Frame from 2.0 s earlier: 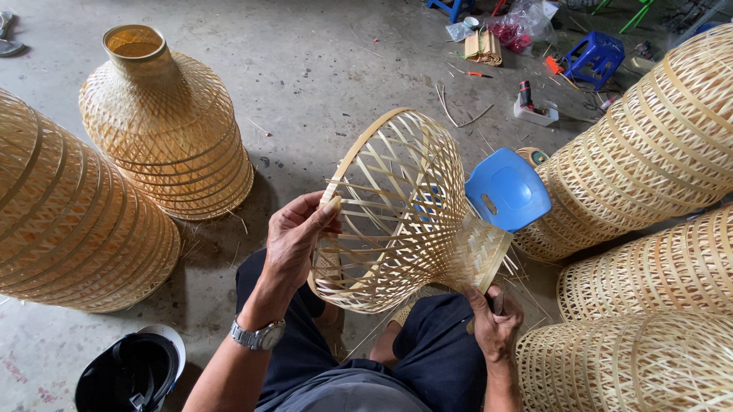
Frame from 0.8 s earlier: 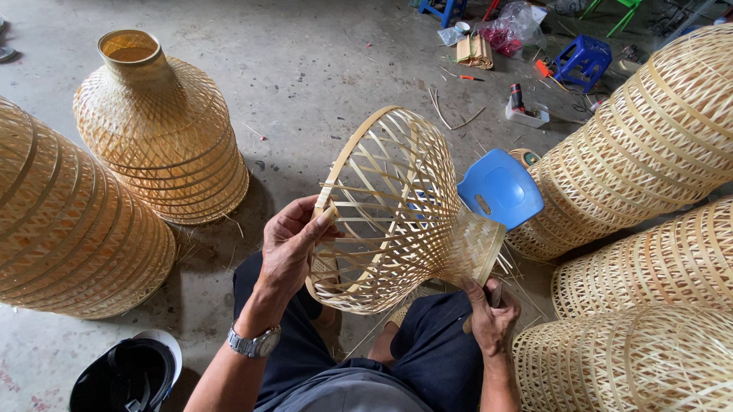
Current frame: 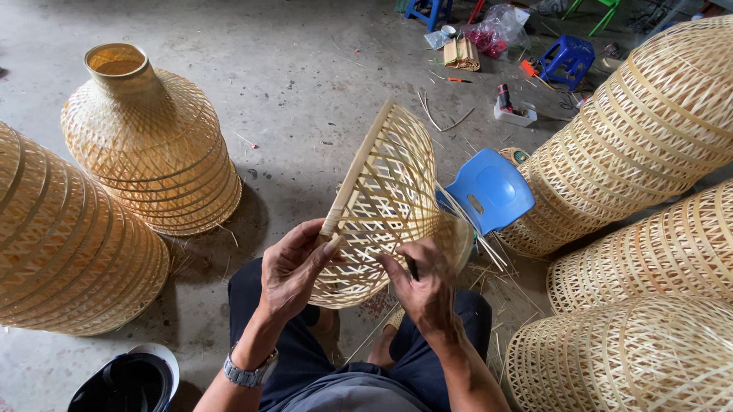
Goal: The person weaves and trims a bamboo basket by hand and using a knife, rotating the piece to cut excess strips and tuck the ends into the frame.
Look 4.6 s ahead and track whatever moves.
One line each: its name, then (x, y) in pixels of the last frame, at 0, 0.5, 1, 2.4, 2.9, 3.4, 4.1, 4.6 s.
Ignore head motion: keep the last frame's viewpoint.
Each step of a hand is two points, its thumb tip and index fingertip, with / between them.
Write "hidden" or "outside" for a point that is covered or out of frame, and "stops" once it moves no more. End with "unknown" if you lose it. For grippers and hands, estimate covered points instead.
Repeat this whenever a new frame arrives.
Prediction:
small funnel-shaped woven bamboo basket: (384, 214) (381, 215) (384, 219) (364, 223) (372, 239) (377, 252) (384, 250) (387, 239)
knife with wooden handle: (415, 272) (412, 265) (397, 262) (467, 300) (469, 301) (476, 311) (488, 295) (493, 306)
left hand: (331, 248)/(335, 224) (331, 250)/(334, 226) (335, 256)/(338, 232) (292, 217)/(301, 203) (298, 227)/(310, 212) (303, 227)/(311, 220) (295, 229)/(305, 219) (295, 239)/(310, 219)
right hand: (381, 258)/(404, 248) (385, 255)/(398, 243) (371, 250)/(378, 243) (439, 269)/(440, 261) (453, 264)/(452, 269) (453, 273)/(450, 272) (456, 273)/(458, 275) (473, 281)/(472, 280)

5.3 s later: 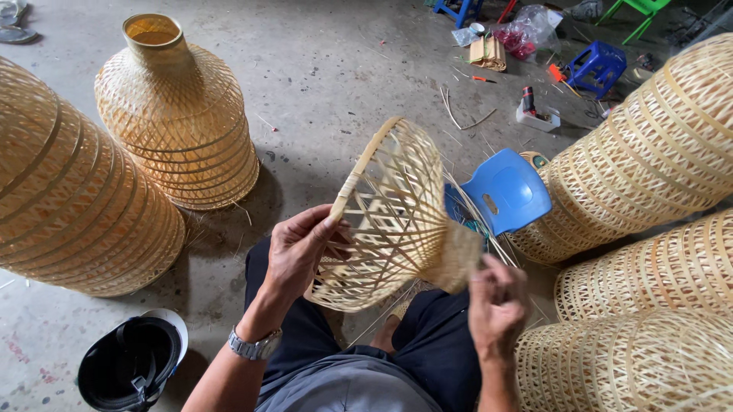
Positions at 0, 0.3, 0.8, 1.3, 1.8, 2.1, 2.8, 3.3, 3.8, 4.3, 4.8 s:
small funnel-shaped woven bamboo basket: (392, 223) (385, 217) (392, 227) (387, 229) (389, 231) (390, 234) (391, 234) (390, 234) (387, 231) (379, 226) (384, 241)
knife with wooden handle: (495, 300) (399, 274) (386, 269) (418, 261) (400, 253) (402, 254) (405, 265) (410, 269) (405, 263) (440, 281) (488, 310)
left hand: (330, 221)/(343, 209) (344, 228)/(353, 216) (346, 235)/(358, 226) (339, 229)/(350, 223) (342, 237)/(353, 228) (340, 239)/(352, 233) (342, 244)/(353, 238) (344, 247)/(355, 241) (340, 244)/(351, 236) (327, 219)/(338, 216) (325, 202)/(337, 203)
right hand: (476, 270)/(483, 260) (376, 262)/(380, 247) (373, 263)/(379, 252) (391, 249)/(394, 246) (379, 242)/(386, 247) (377, 249)/(388, 257) (376, 260)/(387, 269) (379, 266)/(387, 274) (378, 255)/(385, 265) (415, 247)/(411, 260) (461, 279)/(473, 290)

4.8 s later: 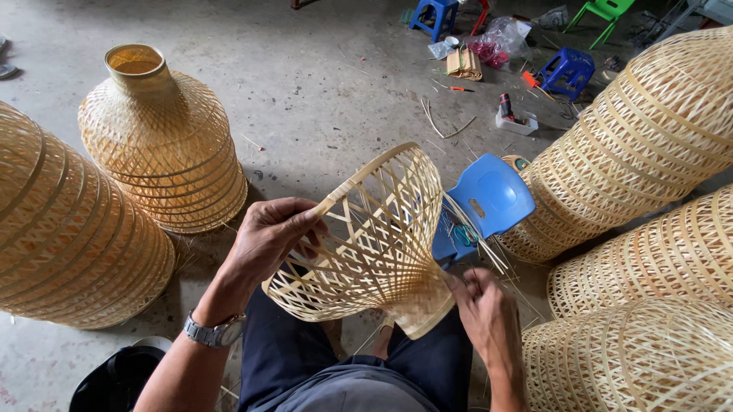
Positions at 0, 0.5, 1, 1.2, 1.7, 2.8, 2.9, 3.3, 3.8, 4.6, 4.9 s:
small funnel-shaped woven bamboo basket: (372, 246) (392, 267) (404, 269) (402, 263) (397, 259) (397, 256) (398, 256) (397, 257) (398, 254) (400, 260) (401, 262)
knife with wooden handle: (480, 307) (475, 367) (485, 330) (455, 322) (445, 309) (425, 291) (423, 292) (422, 296) (417, 293) (409, 264) (409, 262)
left hand: (311, 212)/(324, 212) (349, 221)/(355, 222) (371, 221)/(376, 225) (373, 224)/(377, 221) (366, 225)/(370, 221) (365, 226)/(368, 218) (364, 227)/(369, 220) (360, 224)/(369, 222) (366, 230)/(369, 218) (369, 236)/(373, 219) (370, 237)/(372, 219)
right hand: (451, 278)/(464, 289) (446, 330)/(476, 307) (457, 326)/(471, 282) (385, 316)/(399, 261) (371, 304)/(386, 248) (382, 272)/(388, 237) (382, 275)/(387, 235) (399, 282)/(386, 240) (391, 274)/(382, 235) (381, 261)/(395, 276) (384, 258)/(397, 276)

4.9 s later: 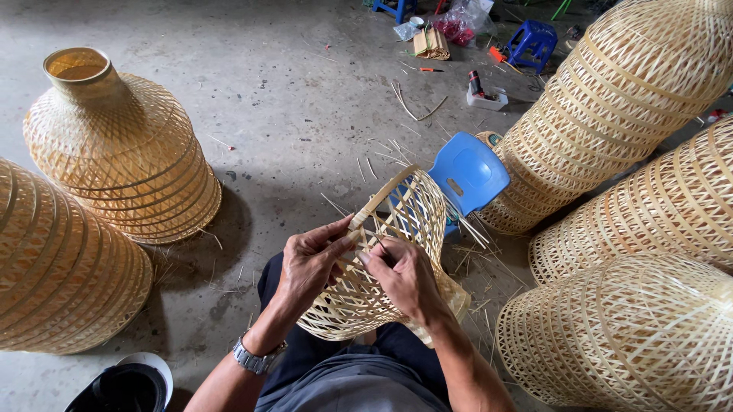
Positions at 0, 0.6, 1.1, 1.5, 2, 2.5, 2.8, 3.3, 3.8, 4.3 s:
knife with wooden handle: (391, 259) (395, 273) (396, 244) (402, 260) (424, 294) (409, 284) (413, 288) (401, 262) (385, 261) (399, 272)
left hand: (348, 237)/(349, 218) (344, 232)/(353, 221) (339, 227)/(348, 217) (332, 221)/(343, 215) (326, 224)/(338, 218) (329, 231)/(340, 221) (335, 237)/(342, 220) stops
right hand: (365, 257)/(379, 274) (365, 270)/(386, 286) (361, 244)/(365, 249) (371, 264)/(377, 267) (375, 287)/(372, 253) (352, 281)/(355, 239) (349, 285)/(351, 244) (371, 258)/(368, 255) (354, 250)/(355, 248) (353, 249)/(350, 224)

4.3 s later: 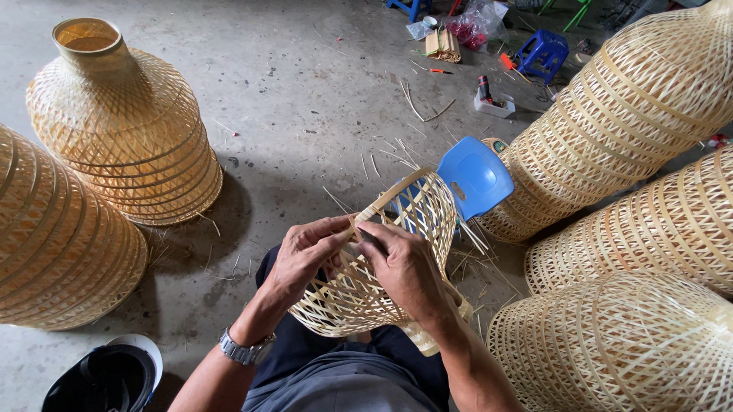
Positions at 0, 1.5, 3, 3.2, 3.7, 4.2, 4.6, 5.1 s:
small funnel-shaped woven bamboo basket: (381, 260) (392, 277) (386, 275) (384, 270) (383, 269) (382, 258) stops
knife with wooden handle: (407, 271) (471, 221) (453, 213) (455, 235) (444, 235) (398, 278) (403, 282) (408, 283)
left hand: (345, 235)/(356, 223) (372, 254)/(362, 241) (359, 244)/(355, 241) (357, 243)/(358, 238) (353, 235)/(353, 234) (341, 228)/(351, 230) (341, 226)/(349, 215) (344, 229)/(352, 217)
right hand: (361, 245)/(360, 220) (392, 245)/(374, 207) (362, 254)/(342, 243) (363, 242)/(346, 223) (411, 221)/(415, 202) (362, 252)/(367, 243) (371, 257)/(370, 230) (374, 264)/(369, 234)

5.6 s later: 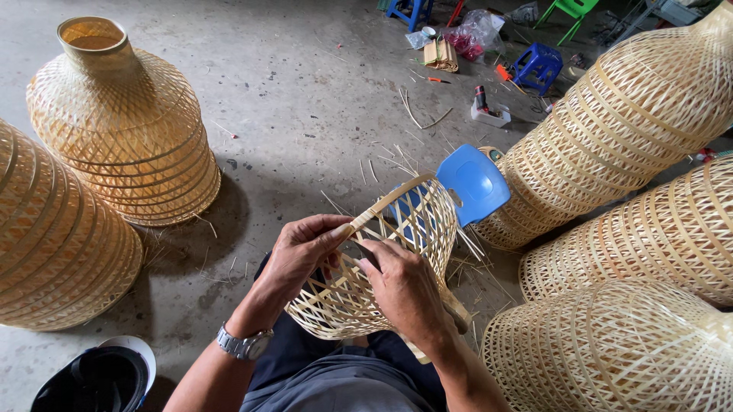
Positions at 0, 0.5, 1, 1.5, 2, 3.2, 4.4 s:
small funnel-shaped woven bamboo basket: (380, 262) (379, 264) (377, 264) (377, 265) (377, 263) (377, 262) (353, 227)
knife with wooden handle: (410, 284) (409, 283) (390, 256) (389, 254) (391, 254) (389, 262) (376, 334)
left hand: (343, 230)/(354, 224) (341, 231)/(353, 224) (335, 231)/(349, 225) (334, 231)/(348, 225) (332, 233)/(347, 224) (331, 234)/(344, 224) (281, 241)/(286, 218)
right hand: (361, 263)/(364, 238) (362, 260)/(364, 245) (360, 254)/(358, 250) (358, 254)/(357, 254) (362, 252)/(359, 254) (365, 257)/(364, 244) (371, 317)/(356, 304)

